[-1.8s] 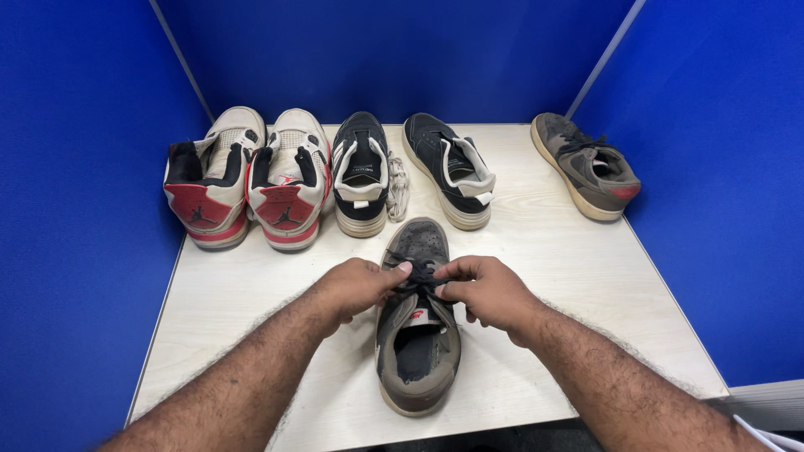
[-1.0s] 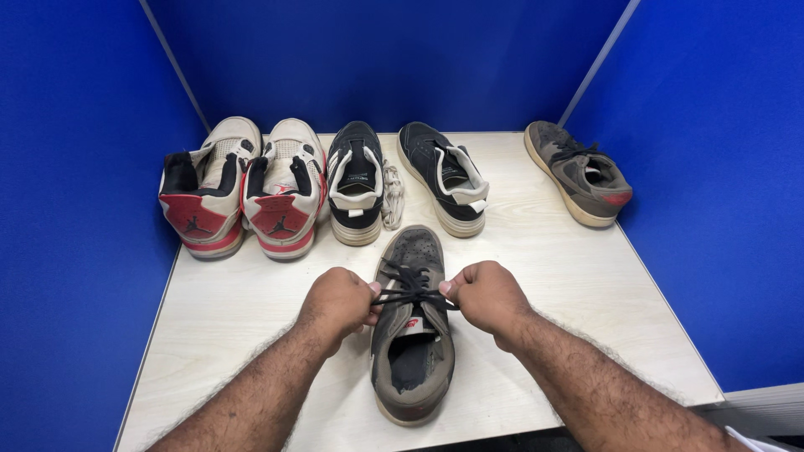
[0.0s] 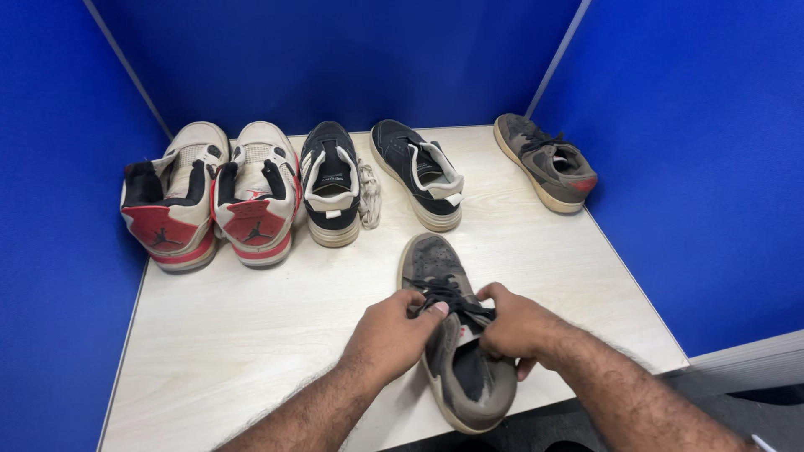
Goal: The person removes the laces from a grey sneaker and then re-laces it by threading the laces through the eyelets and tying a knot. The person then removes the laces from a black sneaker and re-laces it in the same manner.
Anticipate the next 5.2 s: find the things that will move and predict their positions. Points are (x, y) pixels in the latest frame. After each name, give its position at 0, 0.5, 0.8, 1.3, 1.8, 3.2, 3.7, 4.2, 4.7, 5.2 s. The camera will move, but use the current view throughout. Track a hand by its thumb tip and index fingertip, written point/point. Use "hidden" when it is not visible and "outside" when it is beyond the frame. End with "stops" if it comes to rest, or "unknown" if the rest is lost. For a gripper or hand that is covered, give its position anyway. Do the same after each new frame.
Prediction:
grey sneaker with black laces: (455, 329) (526, 286) (519, 190) (490, 176) (459, 162) stops
black sneaker with white stripes: (417, 173) (417, 173) (417, 173) (378, 178) (419, 226) (376, 341) stops
white shoelace: (369, 196) (369, 196) (369, 196) (369, 196) (369, 196) (443, 224) (401, 214) (367, 244) (443, 291) (425, 279)
left hand: (439, 307)/(417, 305) (434, 269)/(418, 274) (436, 249)/(420, 248) (427, 247)/(388, 213) (449, 303)/(408, 294) (439, 246)/(403, 200) (330, 177)/(320, 209) (131, 236)/(140, 245) (411, 243)/(413, 243) (328, 207)/(337, 233)
right hand: (490, 346)/(487, 297) (568, 301)/(562, 275) (572, 192)/(594, 186) (482, 237)/(510, 218) (482, 220)/(500, 189) (468, 194)/(451, 186) (486, 162)/(479, 145) (532, 180)/(520, 161) (443, 217)/(423, 188) (528, 187)/(523, 190)

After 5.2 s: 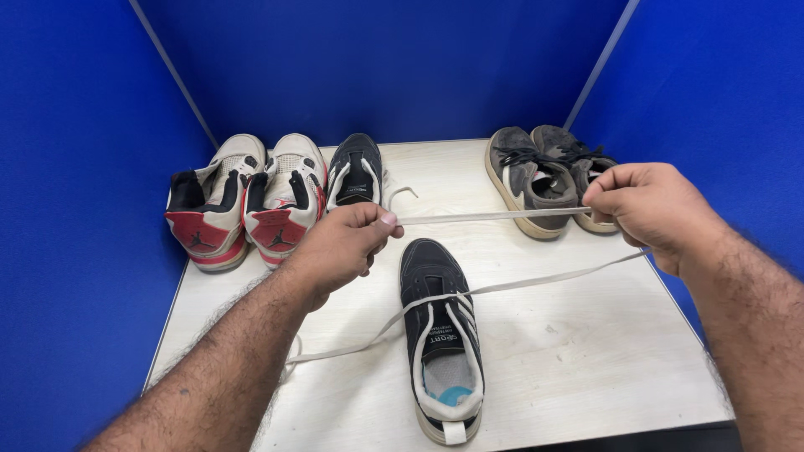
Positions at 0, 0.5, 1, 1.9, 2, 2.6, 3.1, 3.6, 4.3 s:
black sneaker with white stripes: (442, 336) (442, 336) (442, 336) (450, 340) (448, 341) (446, 338) (446, 334) (451, 340) (455, 352)
white shoelace: (484, 289) (487, 299) (499, 314) (485, 321) (490, 322) (476, 311) (410, 290) (437, 291) (365, 339)
left hand: (395, 216)/(400, 240) (472, 243)/(467, 220) (487, 247)/(471, 234) (441, 307)/(434, 305) (443, 305)/(436, 302) (444, 297)/(438, 296) (297, 220)/(306, 224) (412, 211)/(409, 214) (500, 282)/(489, 270)
right hand: (592, 202)/(586, 205) (532, 235)/(517, 204) (494, 247)/(484, 251) (475, 292)/(477, 298) (471, 290)/(473, 296) (465, 291)/(466, 290) (453, 306)/(449, 263) (433, 228)/(425, 224) (501, 178)/(483, 187)

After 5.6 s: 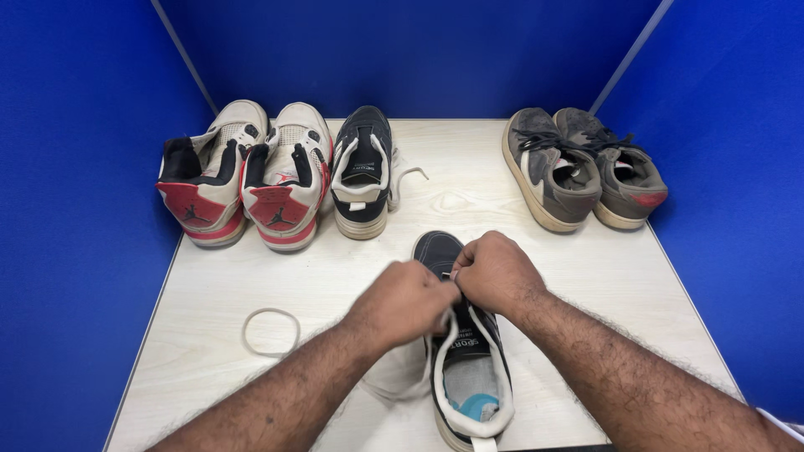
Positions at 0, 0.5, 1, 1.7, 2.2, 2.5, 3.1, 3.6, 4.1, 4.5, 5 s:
black sneaker with white stripes: (465, 339) (465, 341) (462, 339) (452, 337) (447, 346) (447, 346) (447, 346) (447, 346) (447, 346) (447, 346) (459, 331)
white shoelace: (402, 389) (410, 379) (413, 367) (411, 294) (406, 310) (409, 319) (408, 331) (340, 298) (357, 302) (365, 295) (403, 213)
left hand: (451, 292)/(435, 321) (458, 302)/(421, 305) (425, 280)/(428, 292) (316, 213)/(325, 220) (350, 207)/(349, 210) (311, 277)/(306, 275) (269, 382)/(265, 377) (252, 108)/(243, 75) (348, 207)/(336, 176) (348, 204)/(336, 157) (452, 343)/(392, 297)
right hand: (460, 274)/(461, 283) (460, 286)/(459, 292) (450, 290)/(445, 291) (441, 296)/(453, 281) (394, 232)/(394, 196) (390, 240)/(386, 234) (388, 264)/(381, 239) (364, 191)/(359, 176) (355, 225)/(346, 214) (357, 224)/(361, 223) (460, 112)/(452, 129)

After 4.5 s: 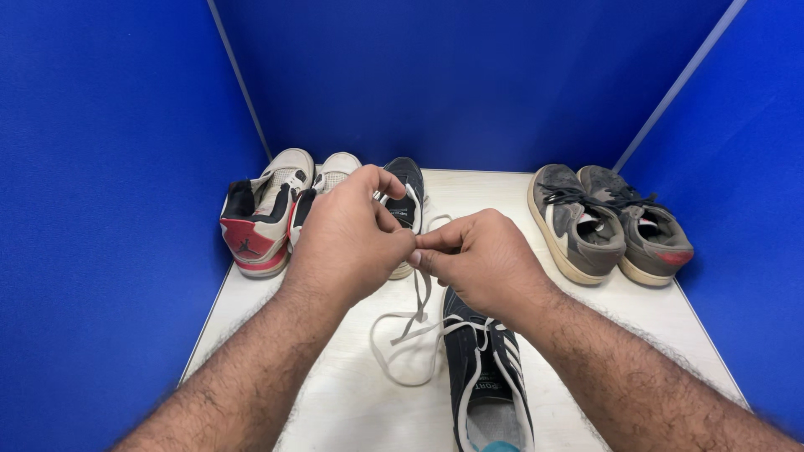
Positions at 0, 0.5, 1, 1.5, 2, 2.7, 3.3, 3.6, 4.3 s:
black sneaker with white stripes: (485, 374) (494, 362) (348, 359) (278, 351) (278, 347) (273, 345) (270, 345) (273, 348) (426, 376)
white shoelace: (412, 319) (446, 250) (488, 262) (520, 280) (506, 312) (518, 283) (517, 296) (499, 322) (527, 315)
left hand: (404, 238)/(397, 198) (486, 374)/(430, 327) (304, 330)/(310, 320) (225, 320)/(238, 317) (221, 321)/(236, 309) (219, 321)/(234, 315) (216, 321)/(230, 312) (215, 321)/(231, 310) (392, 365)/(380, 343)
right hand: (409, 256)/(410, 255) (502, 166)/(493, 180) (638, 183)/(621, 183) (744, 243)/(728, 243) (696, 274)/(686, 278) (755, 238)/(758, 247) (716, 248)/(727, 256) (671, 263)/(676, 271) (444, 306)/(443, 344)

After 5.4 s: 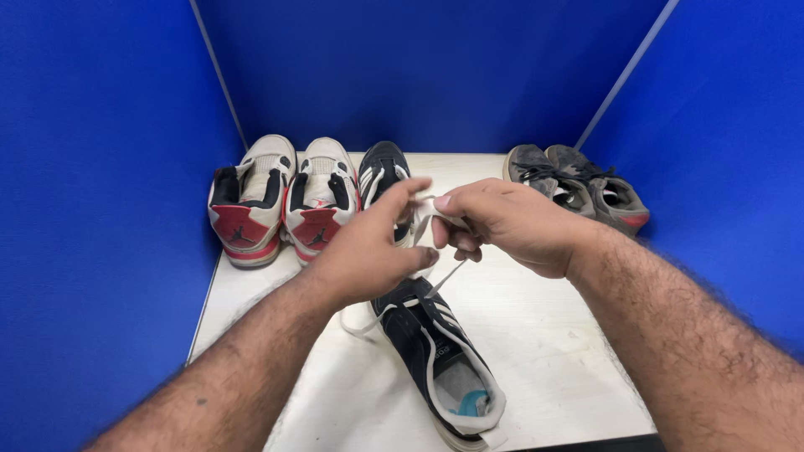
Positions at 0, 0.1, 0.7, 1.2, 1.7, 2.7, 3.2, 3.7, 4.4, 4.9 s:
white shoelace: (442, 279) (442, 277) (449, 290) (472, 288) (472, 290) (342, 286) (408, 290) (421, 295) (404, 301) (430, 295)
left hand: (423, 249)/(421, 222) (420, 234)/(417, 235) (411, 247)/(405, 260) (446, 261)/(441, 270) (407, 312)/(404, 312) (418, 315)/(416, 313) (366, 271)/(363, 273) (402, 259)/(391, 266) (404, 317)/(391, 329) (387, 327)/(385, 331)
right hand: (443, 197)/(442, 241) (462, 188)/(456, 223) (471, 255)/(487, 185) (467, 239)/(461, 243) (481, 242)/(478, 242) (434, 306)/(440, 308) (437, 321)/(440, 262) (416, 255)/(402, 255) (420, 310)/(422, 309) (457, 211)/(450, 212)

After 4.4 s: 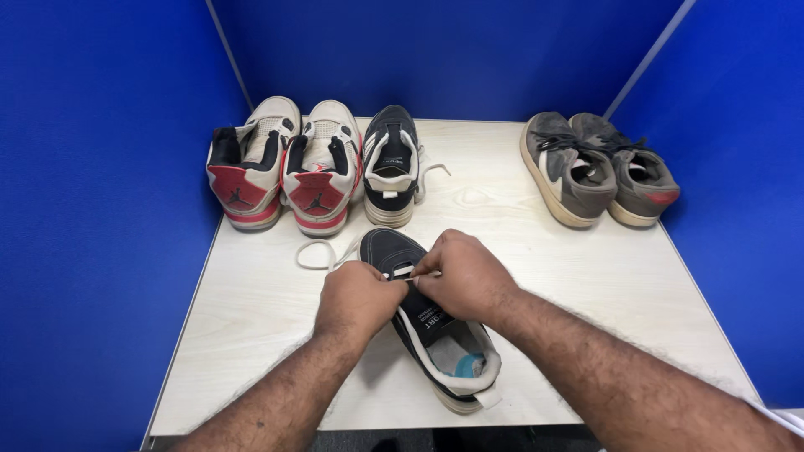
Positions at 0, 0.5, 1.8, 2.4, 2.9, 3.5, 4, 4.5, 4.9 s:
black sneaker with white stripes: (430, 319) (418, 315) (415, 327) (411, 319) (401, 325) (402, 329) (396, 327) stops
white shoelace: (402, 272) (429, 268) (453, 249) (436, 260) (374, 279) (376, 279) (363, 275) (372, 278) (338, 280)
left hand: (401, 290)/(387, 301) (383, 298)/(381, 302) (454, 285)/(426, 226) (407, 293)/(379, 284) (369, 302)/(372, 298) (364, 296)/(369, 289) (329, 270)/(337, 272) (350, 299)/(351, 285) (207, 292)/(198, 282)
right hand: (417, 283)/(420, 282) (462, 181)/(455, 183) (523, 48)/(502, 50) (458, 92)/(444, 90) (388, 290)/(395, 289) (386, 288)/(392, 290) (384, 290)/(390, 268) (399, 315)/(415, 239) (416, 291)/(453, 227)

